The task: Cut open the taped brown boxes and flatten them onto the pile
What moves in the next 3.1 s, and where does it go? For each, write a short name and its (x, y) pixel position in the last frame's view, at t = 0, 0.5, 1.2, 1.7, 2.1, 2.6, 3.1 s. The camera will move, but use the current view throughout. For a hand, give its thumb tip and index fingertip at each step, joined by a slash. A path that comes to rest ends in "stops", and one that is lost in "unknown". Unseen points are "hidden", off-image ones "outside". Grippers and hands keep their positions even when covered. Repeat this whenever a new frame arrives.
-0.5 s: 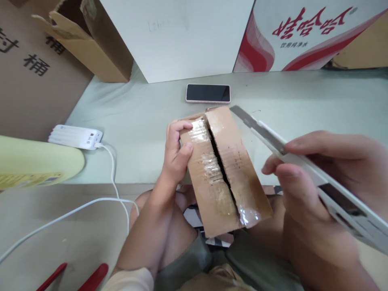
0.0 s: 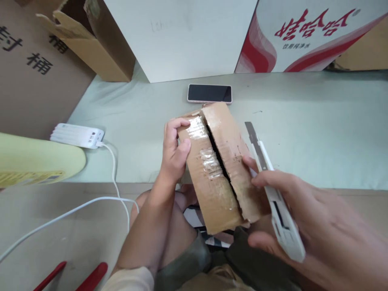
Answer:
small taped brown cardboard box: (221, 167) (206, 134) (205, 133) (209, 135) (206, 134) (185, 123) (213, 123)
white utility knife: (274, 194) (262, 147) (255, 156) (282, 156) (265, 135) (265, 128) (265, 128)
left hand: (191, 144)/(189, 125) (194, 157)/(179, 117) (202, 153)/(200, 133) (197, 148)/(199, 131) (193, 146)/(196, 131) (155, 125)/(154, 122) (179, 153)/(184, 134)
right hand: (249, 218)/(253, 190) (237, 167)/(246, 147) (236, 166)/(240, 158) (250, 158)/(256, 149) (261, 143)/(254, 131) (226, 156)/(218, 148) (236, 154)/(250, 114)

